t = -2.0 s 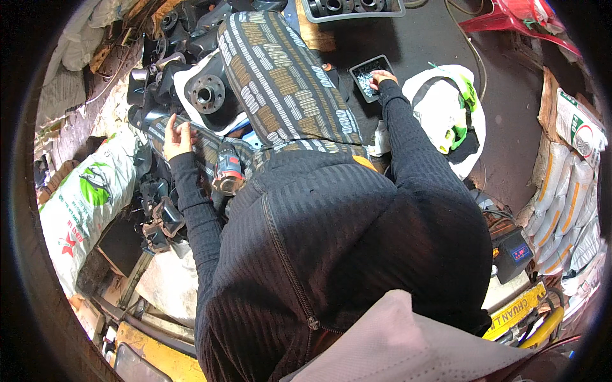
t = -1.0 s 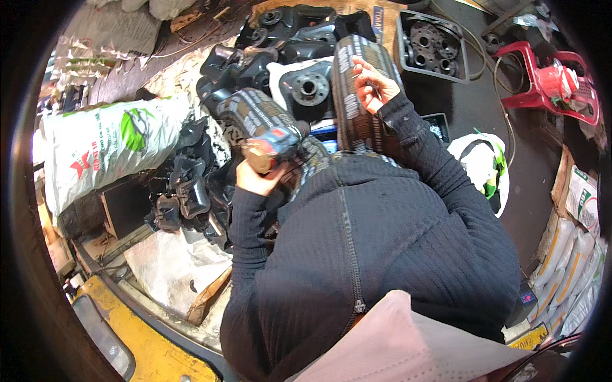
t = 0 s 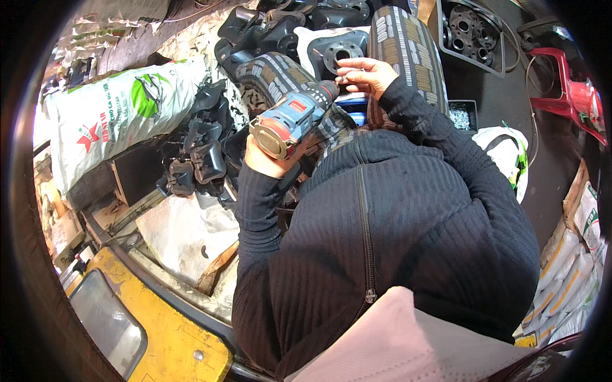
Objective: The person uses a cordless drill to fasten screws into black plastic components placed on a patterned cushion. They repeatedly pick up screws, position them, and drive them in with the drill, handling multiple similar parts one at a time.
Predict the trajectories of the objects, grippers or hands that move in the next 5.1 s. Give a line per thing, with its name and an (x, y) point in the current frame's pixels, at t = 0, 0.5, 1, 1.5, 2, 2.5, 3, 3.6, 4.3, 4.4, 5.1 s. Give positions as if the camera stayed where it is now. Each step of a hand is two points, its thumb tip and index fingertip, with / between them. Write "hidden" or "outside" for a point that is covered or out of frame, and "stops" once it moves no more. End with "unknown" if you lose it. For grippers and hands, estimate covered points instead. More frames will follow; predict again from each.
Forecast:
blue and red cordless drill: (290, 118) (292, 112) (278, 80) (286, 60) (281, 53) (285, 50) (285, 63) (291, 49) (315, 86) (313, 82) (295, 91)
handful of small screws: hidden hidden hidden hidden hidden hidden hidden hidden (370, 74) (372, 76) (362, 89)
left hand: (303, 138)/(295, 118) (304, 131)/(302, 112) (292, 104)/(279, 81) (298, 84)/(282, 64) (287, 77)/(280, 61) (288, 75)/(283, 57) (281, 79)/(281, 63) (302, 73)/(288, 55) (325, 113)/(326, 91) (325, 112)/(325, 90) (306, 120)/(304, 98)
right hand: (350, 74)/(341, 64) (351, 76)/(339, 68) (368, 66)/(362, 64) (346, 60)/(348, 65) (342, 51)/(347, 59) (342, 53)/(347, 61) (346, 65)/(352, 73) (346, 59)/(355, 59) (375, 62)/(360, 51) (375, 60)/(358, 53) (357, 72)/(350, 74)

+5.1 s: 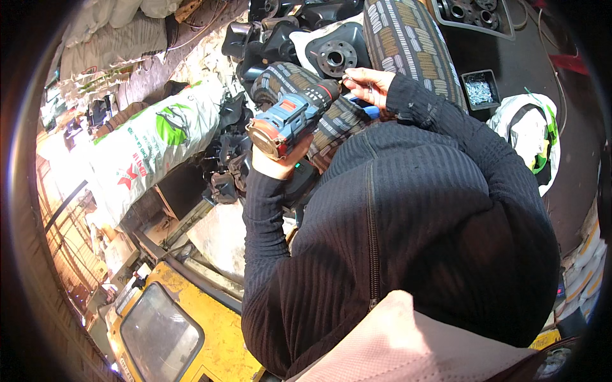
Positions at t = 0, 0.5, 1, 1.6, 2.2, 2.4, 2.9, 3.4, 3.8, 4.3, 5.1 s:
blue and red cordless drill: (290, 117) (291, 121) (290, 103) (302, 93) (298, 92) (305, 109) (313, 122) (306, 112) (307, 117) (307, 115) (317, 87)
left hand: (309, 139)/(302, 119) (306, 138)/(302, 122) (303, 121)/(287, 103) (305, 111)/(296, 97) (310, 113)/(300, 94) (323, 132)/(318, 109) (327, 145)/(322, 119) (325, 132)/(319, 115) (325, 137)/(318, 114) (320, 129)/(318, 112) (322, 109)/(312, 90)
right hand: (354, 73)/(348, 75) (349, 81)/(343, 78) (353, 75)/(353, 81) (351, 75)/(351, 80) (363, 78)/(356, 81) (368, 75)/(354, 71) (370, 69)/(355, 68) (364, 70)/(350, 74) (364, 68)/(361, 66) (356, 67)/(348, 74) (378, 80)/(365, 74)

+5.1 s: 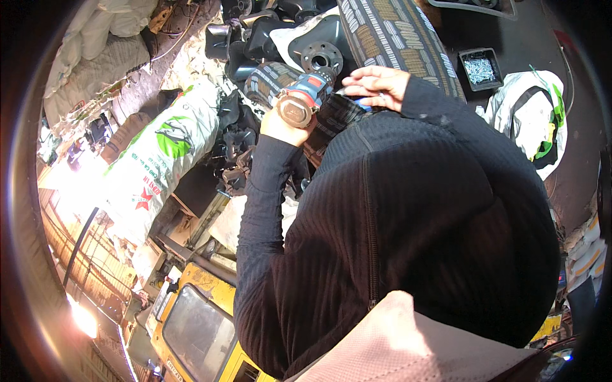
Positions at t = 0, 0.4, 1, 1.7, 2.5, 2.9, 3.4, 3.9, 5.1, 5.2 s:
blue and red cordless drill: (305, 96) (306, 104) (301, 93) (300, 119) (278, 81) (284, 81) (289, 73) (341, 134) (334, 146) (334, 146)
black plastic horn with round flange: (319, 53) (319, 53) (319, 53) (319, 53) (321, 58) (320, 58) (322, 58) (323, 40) (255, 10) (255, 10)
left hand: (314, 119)/(301, 99) (313, 118)/(302, 96) (319, 114)/(306, 95) (323, 145)/(317, 128) (297, 99)/(275, 79) (297, 95)/(286, 77) (300, 89)/(288, 70) (343, 155)/(323, 127) (297, 124)/(288, 118) (293, 119)/(281, 115)
right hand: (366, 83)/(353, 75) (406, 43)/(393, 43) (392, 45)/(380, 39) (368, 58)/(361, 59) (334, 71)/(338, 82) (330, 69)/(335, 79) (332, 68)/(338, 83) (326, 41)/(339, 51) (442, 5)/outside (359, 48)/(343, 34)

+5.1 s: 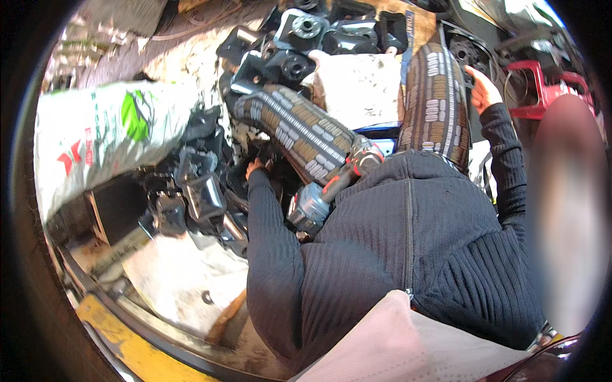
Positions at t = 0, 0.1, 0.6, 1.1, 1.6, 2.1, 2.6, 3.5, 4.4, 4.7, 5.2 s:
blue and red cordless drill: (335, 184) (335, 184) (335, 184) (335, 184) (335, 184) (335, 184) (335, 184) (345, 148) (338, 143) (338, 152) (297, 96)
black plastic square horn: (265, 164) (264, 159) (265, 157) (196, 160) (351, 83) (362, 84) stops
round black flange with holes: hidden hidden hidden hidden hidden (459, 62) (393, 65) (371, 81) stops
left hand: (267, 166)/(258, 159) (264, 160)/(252, 152) (270, 150)/(259, 145) (161, 195)/(168, 198) (325, 68)/(319, 75) (339, 121)/(333, 109) (353, 137)/(352, 124) (363, 163)/(354, 134) (375, 166)/(363, 139) (375, 176)/(369, 137) (334, 109)/(317, 96)
right hand: (474, 71)/(467, 67) (471, 62)/(456, 53) (489, 205)/(462, 187) (535, 99)/(516, 86) (472, 91)/(470, 89) (451, 70)/(462, 68) (396, 66)/(398, 51) (383, 56)/(375, 53) (415, 120)/(389, 95) (422, 131)/(385, 115) (379, 100)/(376, 107)

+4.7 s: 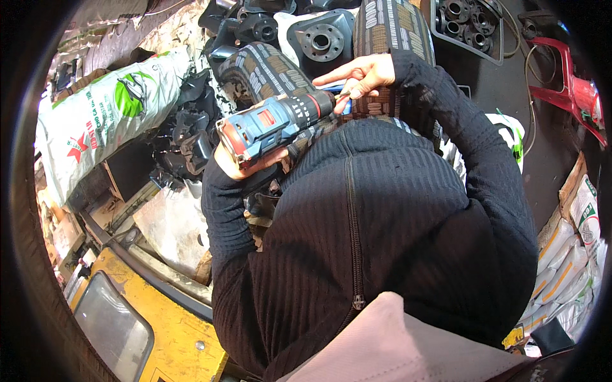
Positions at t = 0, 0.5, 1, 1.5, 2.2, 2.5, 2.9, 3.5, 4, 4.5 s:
blue and red cordless drill: (274, 122) (244, 68) (256, 45) (256, 27) (254, 32) (254, 37) (263, 49) (265, 71) (279, 92) (293, 109)
left hand: (282, 153)/(274, 115) (262, 83)/(249, 72) (273, 59)/(266, 36) (276, 39)/(268, 35) (272, 50)/(265, 41) (274, 52)/(264, 49) (283, 63)/(272, 42) (287, 96)/(278, 71) (300, 120)/(294, 93) (309, 121)/(308, 95)
right hand: (355, 101)/(317, 83) (340, 60)/(339, 67) (327, 54)/(322, 62) (319, 53)/(320, 59) (318, 52)/(319, 60) (322, 55)/(322, 65) (324, 57)/(323, 65) (341, 77)/(337, 63) (354, 62)/(350, 49) (344, 59)/(333, 50)

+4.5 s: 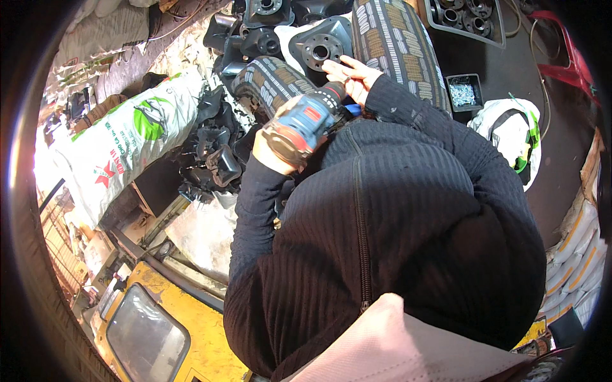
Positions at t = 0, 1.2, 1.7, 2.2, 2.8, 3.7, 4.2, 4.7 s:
blue and red cordless drill: (304, 123) (301, 73) (294, 71) (288, 136) (313, 142) (311, 140) (296, 141) (281, 136)
handful of small screws: hidden hidden hidden hidden hidden (469, 86) (387, 65) (353, 75)
left hand: (319, 135)/(314, 111) (316, 94)/(302, 79) (308, 96)/(293, 72) (294, 144)/(283, 126) (320, 161)/(308, 151) (325, 154)/(310, 140) (319, 160)/(314, 142) (307, 153)/(294, 133)
right hand: (346, 68)/(335, 58) (328, 71)/(324, 75) (322, 72)/(320, 74) (455, 82)/(454, 74) (452, 84)/(451, 77) (472, 77)/(468, 72) (391, 49)/(381, 47) (350, 63)/(325, 54)

